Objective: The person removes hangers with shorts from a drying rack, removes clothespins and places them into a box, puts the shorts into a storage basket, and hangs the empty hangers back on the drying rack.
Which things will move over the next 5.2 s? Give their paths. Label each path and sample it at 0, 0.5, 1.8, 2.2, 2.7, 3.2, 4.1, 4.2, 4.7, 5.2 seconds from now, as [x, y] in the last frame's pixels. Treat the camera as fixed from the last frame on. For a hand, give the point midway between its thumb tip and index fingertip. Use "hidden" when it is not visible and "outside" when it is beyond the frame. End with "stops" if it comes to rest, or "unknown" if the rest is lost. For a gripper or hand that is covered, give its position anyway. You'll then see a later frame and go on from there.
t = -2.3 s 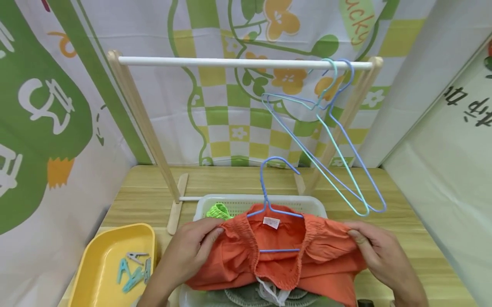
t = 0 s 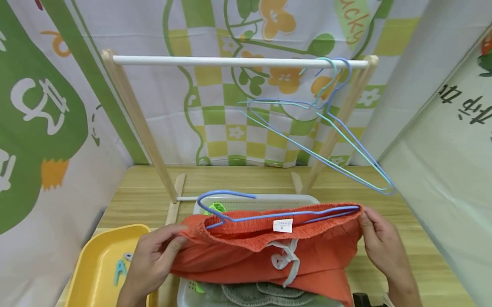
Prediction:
orange shorts with white drawstring: [269, 253] [264, 251] [262, 257] [258, 257] [256, 258] [256, 257] [255, 260] stops
blue wire hanger: [238, 225] [226, 201] [253, 202] [269, 205] [268, 208] [272, 205] [291, 180] [293, 177] [303, 168] [290, 180]
left hand: [193, 233] [190, 223] [217, 231] [228, 241] [236, 246] [235, 253] [210, 264] [208, 265] [206, 259] [210, 260]
right hand: [356, 212] [343, 221] [306, 225] [274, 218] [255, 223] [258, 216] [280, 184] [286, 179] [298, 168] [282, 178]

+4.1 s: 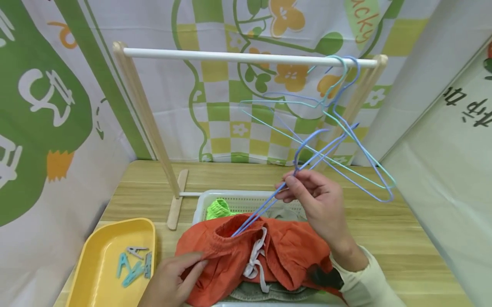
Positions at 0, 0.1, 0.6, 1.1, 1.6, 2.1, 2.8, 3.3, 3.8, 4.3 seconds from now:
orange shorts with white drawstring: [260, 256] [260, 256] [262, 257] [263, 257] [262, 255] [267, 253] stops
blue wire hanger: [298, 177] [301, 174] [311, 166] [297, 177] [278, 181] [286, 170] [287, 144] [285, 143] [281, 144] [270, 143]
left hand: [214, 259] [212, 260] [210, 254] [214, 256] [226, 255] [236, 258] [239, 256] [236, 259] [235, 259] [230, 250]
right hand: [287, 181] [293, 176] [306, 165] [290, 175] [273, 184] [284, 156] [287, 116] [284, 114] [281, 120] [292, 145]

